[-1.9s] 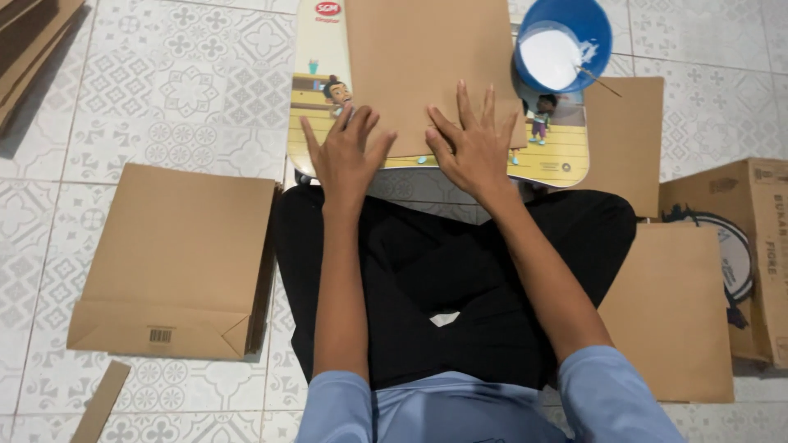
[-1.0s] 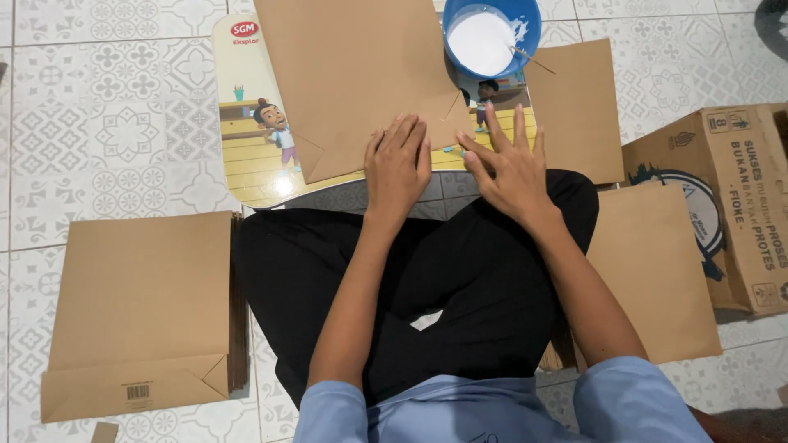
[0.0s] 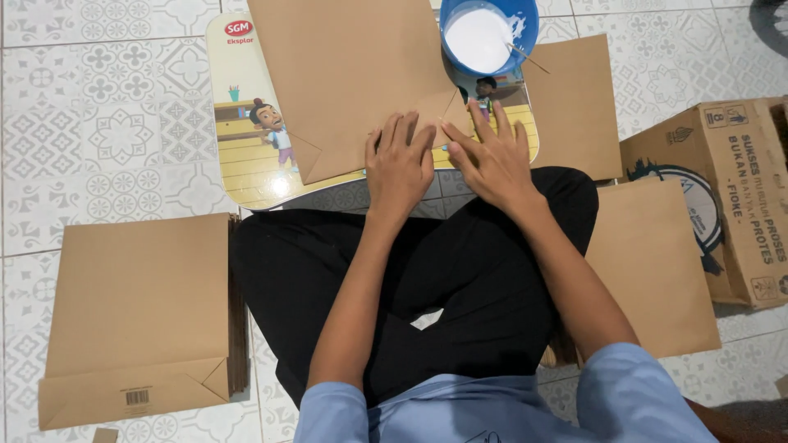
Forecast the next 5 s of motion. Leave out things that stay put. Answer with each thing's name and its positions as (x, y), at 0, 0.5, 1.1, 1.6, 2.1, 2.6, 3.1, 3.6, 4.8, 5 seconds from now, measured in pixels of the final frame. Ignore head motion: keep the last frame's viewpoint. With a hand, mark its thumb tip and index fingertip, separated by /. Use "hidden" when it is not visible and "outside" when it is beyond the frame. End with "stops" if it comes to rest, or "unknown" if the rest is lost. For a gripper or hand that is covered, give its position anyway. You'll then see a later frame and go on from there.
brown paper bag: (357, 74) (353, 72) (349, 75) (366, 62) (362, 69) (362, 74) (365, 75) (361, 74) (360, 69) (364, 90)
left hand: (426, 142)/(432, 128) (424, 143)/(430, 125) (424, 143)/(427, 132) (415, 150)/(420, 138) (427, 148)/(417, 142) (430, 149)/(418, 144) (434, 147)/(420, 144) (427, 151)/(417, 143) (369, 161)/(355, 142) (378, 188)/(359, 163)
right hand: (451, 147)/(443, 129) (451, 149)/(444, 132) (427, 126)/(421, 107) (455, 154)/(446, 146) (435, 154)/(439, 145) (434, 149)/(431, 139) (475, 163)/(460, 145) (421, 143)/(409, 107) (467, 179)/(474, 155) (471, 182)/(481, 166)

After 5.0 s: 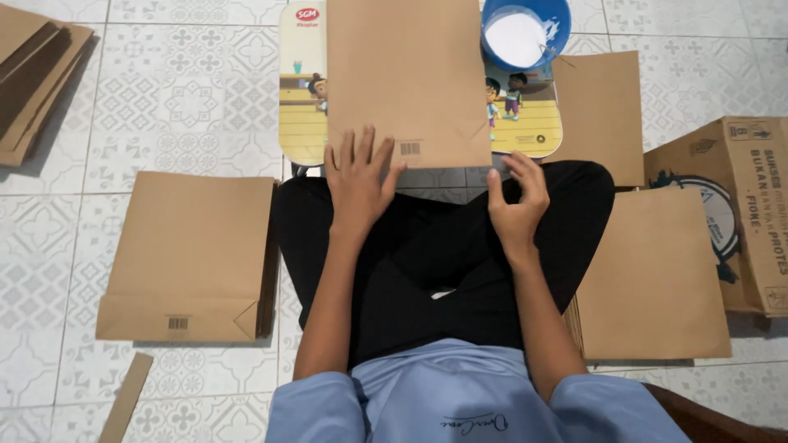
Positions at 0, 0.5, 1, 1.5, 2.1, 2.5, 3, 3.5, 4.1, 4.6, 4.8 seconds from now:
brown paper bag: (406, 74) (408, 97) (415, 121) (406, 135) (239, 200) (182, 249) (174, 258) stops
brown paper bag: (597, 118) (597, 118) (597, 118) (597, 118) (597, 118) (597, 118) (597, 118) (597, 118) (597, 118) (597, 118) (571, 142)
left hand: (406, 165)/(392, 140) (367, 190)/(321, 161) (368, 212)/(336, 186) (357, 227)/(331, 208) (172, 250)/(137, 246) (92, 277)/(73, 267) (88, 294)/(63, 293) (186, 226)/(127, 217) (521, 199)/(523, 190) (579, 180)/(552, 179) (578, 187)/(543, 186)
right hand: (492, 168)/(504, 154) (466, 164)/(498, 147) (473, 179)/(486, 170) (462, 183)/(476, 180) (317, 244)/(321, 251) (227, 305)/(237, 304) (217, 319)/(234, 306) (232, 332)/(238, 323) (582, 195)/(571, 200) (622, 207)/(649, 200) (612, 210)/(637, 205)

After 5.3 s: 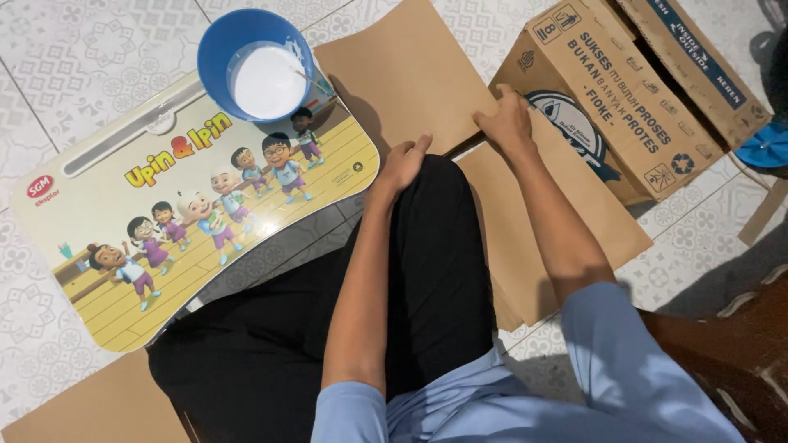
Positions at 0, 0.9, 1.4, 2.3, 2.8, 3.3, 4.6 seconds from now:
brown paper bag: (404, 80) (459, 48) (154, 121) (149, 153) (149, 155) (150, 145) (130, 162)
left hand: (429, 136)/(412, 146) (496, 212)/(405, 83) (63, 304)/outside (222, 292)/(190, 280) (220, 280)/(189, 264) (215, 248)/(196, 252) (213, 188)/(197, 167)
right hand: (475, 117)/(498, 88) (456, 162)/(440, 133) (239, 164)/(227, 177) (256, 230)/(254, 219) (240, 227)/(218, 209) (216, 200)/(190, 163) (342, 32)/outside

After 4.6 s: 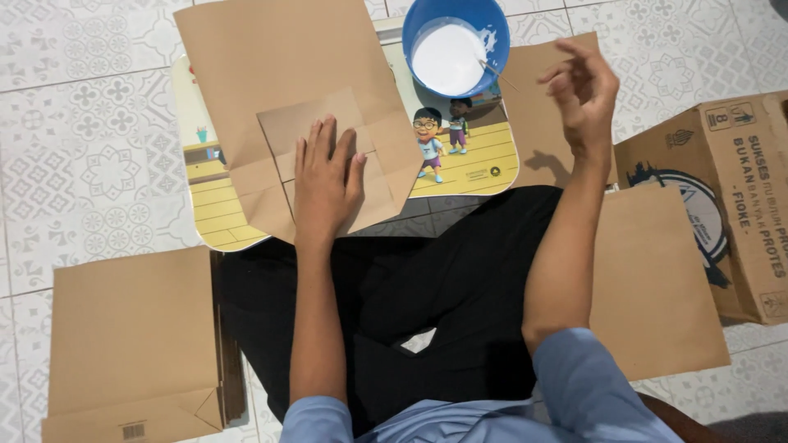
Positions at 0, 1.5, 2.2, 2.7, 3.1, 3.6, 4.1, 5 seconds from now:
brown paper bag: (295, 105) (303, 108) (300, 107) (290, 114) (296, 121) (268, 111) (253, 121) (260, 120)
thin wooden glue stick: (497, 74) (498, 61) (479, 70) (497, 64) (497, 63) (453, 83) (359, 149) (350, 165)
left hand: (359, 157)/(350, 134) (364, 162)/(354, 138) (365, 162)/(354, 140) (313, 181)/(297, 148) (285, 246)/(274, 197) (303, 207)/(270, 171) (305, 191)/(270, 168) (307, 187)/(271, 164)
right hand: (550, 78)/(556, 43) (505, 67)/(511, 61) (489, 73)/(498, 65) (512, 70)/(519, 62) (515, 68)/(522, 61) (500, 77)/(505, 71) (397, 139)/(401, 131) (379, 158)/(383, 148)

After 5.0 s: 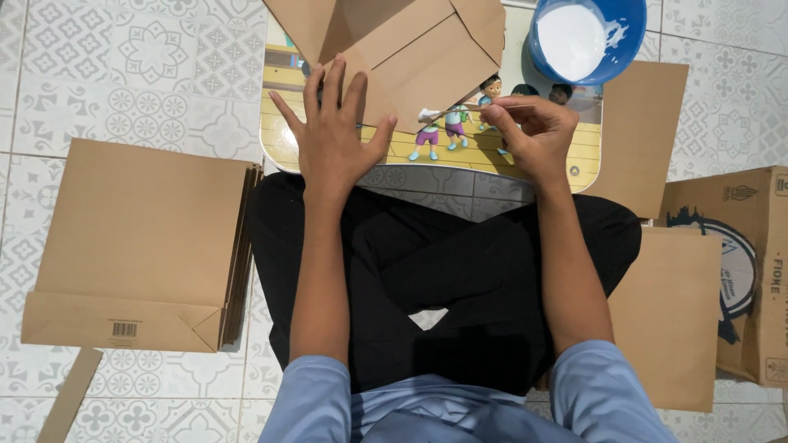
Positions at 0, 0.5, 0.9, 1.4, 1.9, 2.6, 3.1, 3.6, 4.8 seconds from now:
thin wooden glue stick: (474, 108) (476, 108) (482, 104) (492, 100) (503, 93) (514, 88) (527, 81) (636, 53) (614, 61)
right hand: (488, 112)/(496, 102) (490, 111)/(497, 101) (495, 106)/(502, 98) (503, 101)/(512, 93) (514, 97)/(523, 86) (523, 91)/(534, 82) (535, 86)/(547, 75) (648, 64)/(661, 59) (634, 68)/(641, 65)

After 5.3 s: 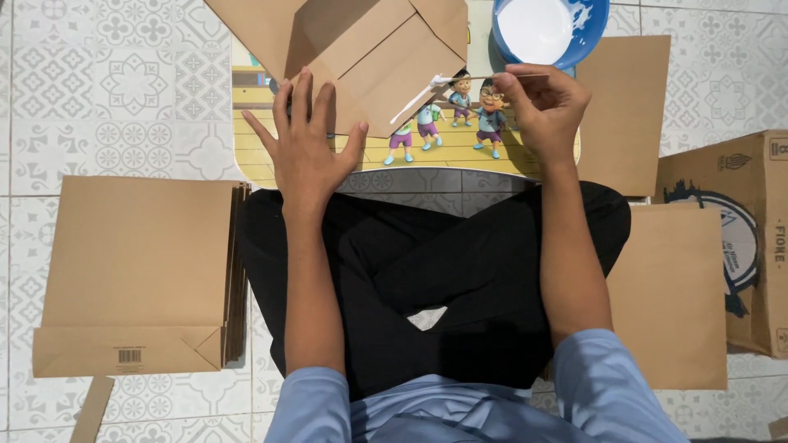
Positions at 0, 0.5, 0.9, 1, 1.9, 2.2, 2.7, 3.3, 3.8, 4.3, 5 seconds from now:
brown paper bag: (332, 28) (329, 27) (329, 27) (329, 26) (326, 44) (322, 52) (323, 54) (326, 52) stops
thin wooden glue stick: (486, 78) (490, 74) (496, 71) (496, 71) (458, 96) (432, 115) (432, 118) (445, 108) (459, 100) (479, 86) (559, 50)
left hand: (364, 128)/(331, 90) (365, 127)/(332, 91) (365, 129)/(331, 91) (366, 128)/(331, 91) (361, 142)/(325, 106) (356, 146)/(324, 110) (357, 147)/(325, 112) (360, 145)/(326, 114) (361, 146)/(327, 115) (361, 146)/(327, 112) (363, 154)/(329, 120)
right hand: (499, 80)/(507, 69) (499, 79)/(508, 67) (504, 75)/(513, 62) (505, 75)/(515, 61) (476, 92)/(478, 86) (445, 108)/(448, 99) (442, 115)/(447, 103) (456, 104)/(460, 94) (467, 96)/(473, 85) (492, 80)/(500, 72) (583, 51)/(587, 44)

